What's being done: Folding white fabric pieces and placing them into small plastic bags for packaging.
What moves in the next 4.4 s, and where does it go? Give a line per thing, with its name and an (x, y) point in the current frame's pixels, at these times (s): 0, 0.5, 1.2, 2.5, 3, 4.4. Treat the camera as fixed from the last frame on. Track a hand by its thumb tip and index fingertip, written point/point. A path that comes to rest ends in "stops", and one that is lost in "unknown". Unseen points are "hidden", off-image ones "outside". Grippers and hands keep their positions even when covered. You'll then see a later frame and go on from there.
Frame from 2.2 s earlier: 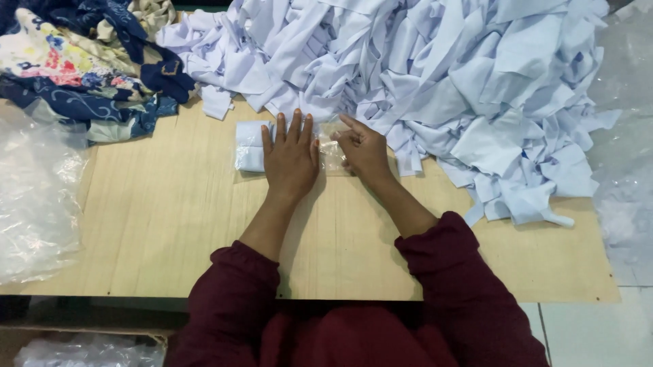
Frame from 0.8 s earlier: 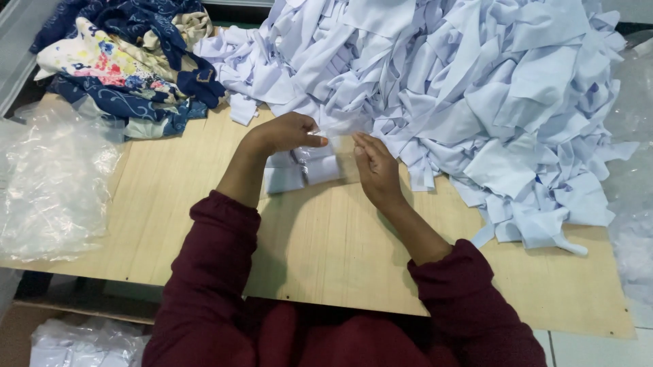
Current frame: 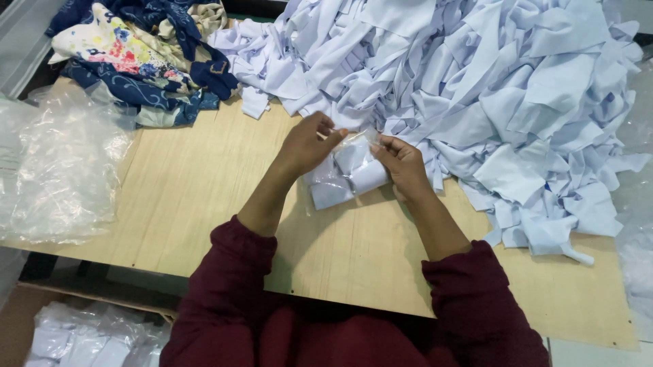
clear packet of folded white fabric: (346, 173) (347, 179) (173, 251) outside outside hidden
small empty clear plastic bag: hidden hidden hidden hidden (78, 170) (381, 177)
left hand: (347, 132)/(335, 128) (311, 164)/(305, 165) (179, 246)/(172, 225) outside (62, 208)/(52, 208) (352, 175)/(346, 156)
right hand: (371, 146)/(372, 138) (378, 146)/(378, 142) (250, 176)/(249, 175) (99, 340)/(93, 337) (98, 162)/(87, 153) (420, 193)/(417, 182)

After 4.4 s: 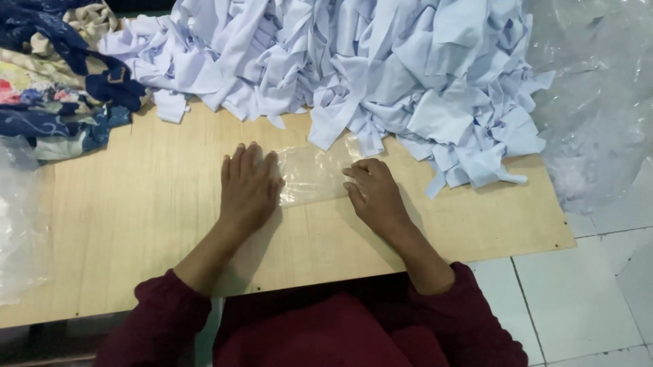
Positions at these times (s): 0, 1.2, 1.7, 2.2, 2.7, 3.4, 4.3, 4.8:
small empty clear plastic bag: (311, 173) (234, 145) stops
tapered white fabric piece: hidden (548, 120) (388, 101) (330, 181) (322, 174) (322, 172) (293, 194) (293, 194)
white fabric piece: hidden hidden hidden hidden hidden (493, 152) (351, 163) (330, 135)
left hand: (279, 177)/(273, 159) (503, 99)/(496, 108) (318, 130)/(313, 129) (297, 176)/(294, 164) (286, 177)/(270, 155) (396, 227)/(395, 185) (313, 174)/(308, 162) (268, 131)/(273, 123)
right hand: (349, 183)/(345, 172) (552, 118)/(557, 114) (452, 78)/(459, 75) (391, 173)/(394, 176) (400, 174)/(410, 174) (490, 141)/(514, 141) (379, 152)/(381, 146) (390, 133)/(388, 135)

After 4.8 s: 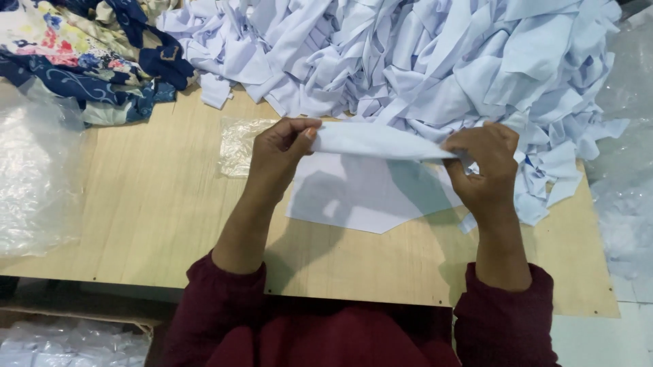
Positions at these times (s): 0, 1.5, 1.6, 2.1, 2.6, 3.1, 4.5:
tapered white fabric piece: (365, 194) (365, 194) (365, 194) (365, 194) (368, 199) (339, 182) (299, 202)
white fabric piece: (380, 143) (356, 184) (358, 184) (362, 185) (377, 191) (341, 177) (328, 186)
left hand: (314, 131)/(319, 122) (321, 157)/(321, 136) (320, 160)/(321, 145) (330, 160)/(331, 139) (353, 163)/(355, 156) (295, 225)/(296, 213) (302, 179)/(301, 171)
right hand: (444, 147)/(444, 150) (407, 188)/(416, 187) (411, 185)/(419, 182) (422, 184)/(427, 183) (455, 172)/(453, 166) (430, 195)/(428, 198) (368, 184)/(377, 188)

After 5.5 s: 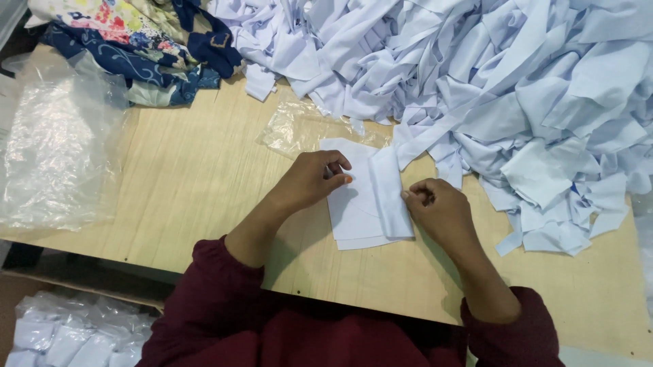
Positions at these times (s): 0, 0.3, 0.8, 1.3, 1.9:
tapered white fabric piece: (367, 207) (368, 205) (386, 192) (392, 195) (391, 191)
white fabric piece: (372, 192) (373, 191) (384, 183) (390, 188) (391, 184)
left hand: (346, 179)/(347, 170) (340, 169)/(343, 162) (361, 187)/(363, 183) (373, 179)/(365, 163) (369, 172)/(376, 158)
right hand: (407, 194)/(411, 192) (398, 200)/(405, 198) (400, 199)/(406, 196) (417, 195)/(419, 189) (426, 191)/(425, 191)

